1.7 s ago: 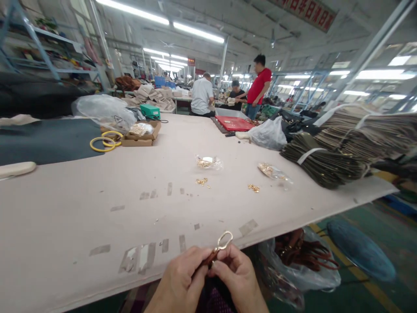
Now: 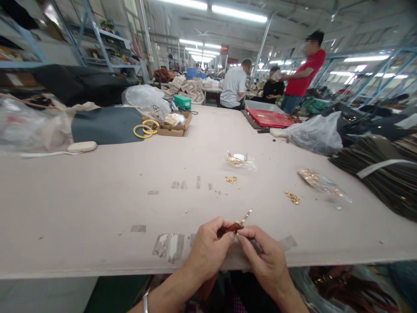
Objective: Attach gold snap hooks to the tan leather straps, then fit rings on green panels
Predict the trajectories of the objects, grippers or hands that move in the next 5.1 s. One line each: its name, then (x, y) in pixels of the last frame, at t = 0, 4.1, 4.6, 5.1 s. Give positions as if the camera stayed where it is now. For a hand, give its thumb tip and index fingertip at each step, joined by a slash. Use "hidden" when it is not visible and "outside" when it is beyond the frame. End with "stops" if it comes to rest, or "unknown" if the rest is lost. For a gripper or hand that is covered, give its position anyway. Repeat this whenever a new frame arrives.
pile of small gold rivet caps: (231, 179) (230, 199) (236, 211) (238, 213)
right hand: (243, 238)/(237, 240) (219, 180)/(218, 190) (254, 188)/(246, 191) (236, 189)/(229, 195)

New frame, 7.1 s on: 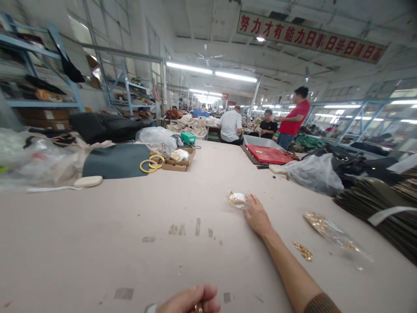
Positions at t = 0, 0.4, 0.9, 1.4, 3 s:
pile of small gold rivet caps: outside (187, 266) (193, 233) hidden hidden
clear plastic bag of gold rivet caps: (238, 201) (242, 196) (233, 213) (224, 256) (227, 248)
right hand: (246, 210)/(244, 197) (251, 205)/(248, 201) (243, 227)/(235, 223) (235, 266)/(223, 256) (234, 266)/(222, 262)

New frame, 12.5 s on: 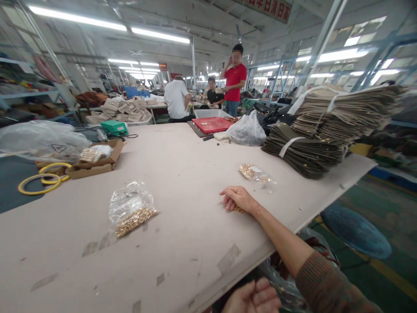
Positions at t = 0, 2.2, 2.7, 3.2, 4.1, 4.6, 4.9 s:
pile of small gold rivet posts: (237, 209) hidden hidden hidden hidden (141, 217) (146, 218)
clear plastic bag of gold rivet posts: (256, 176) (250, 173) hidden hidden (160, 250) (171, 241) (170, 240)
right hand: (223, 191)/(221, 197) (262, 175)/(259, 174) unknown

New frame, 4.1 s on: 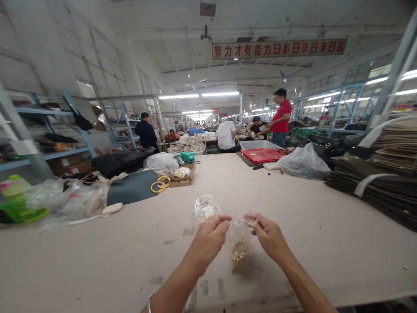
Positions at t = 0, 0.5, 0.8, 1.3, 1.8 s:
left hand: (229, 219)/(230, 219) (228, 199)/(231, 198) (228, 199)/(232, 199) (229, 196)/(233, 196) (228, 196)/(232, 195)

